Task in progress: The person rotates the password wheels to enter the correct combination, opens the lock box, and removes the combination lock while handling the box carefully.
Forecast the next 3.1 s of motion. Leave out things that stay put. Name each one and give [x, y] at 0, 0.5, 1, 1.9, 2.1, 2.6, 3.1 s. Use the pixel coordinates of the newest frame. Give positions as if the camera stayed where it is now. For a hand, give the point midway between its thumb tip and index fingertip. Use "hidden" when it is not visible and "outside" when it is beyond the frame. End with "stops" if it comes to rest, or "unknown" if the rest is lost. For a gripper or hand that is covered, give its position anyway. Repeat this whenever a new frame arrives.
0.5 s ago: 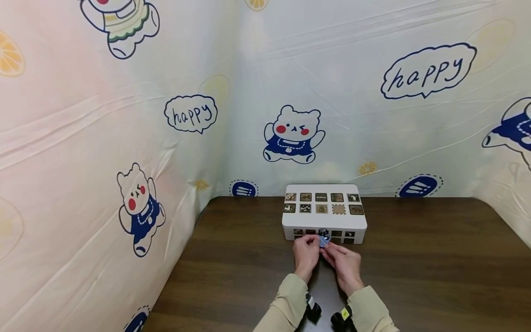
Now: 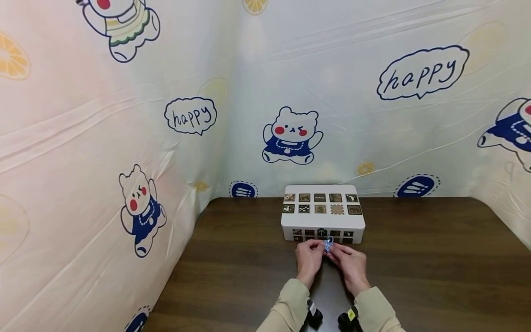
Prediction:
small blue combination padlock: [328, 245] [335, 251] [342, 259] [358, 267] [363, 270] [370, 271] [374, 272]
left hand: [318, 244] [325, 252] [332, 263] [348, 271] [352, 273] [358, 274] [362, 275]
right hand: [324, 246] [331, 252] [339, 260] [355, 269] [360, 271] [368, 274] [372, 274]

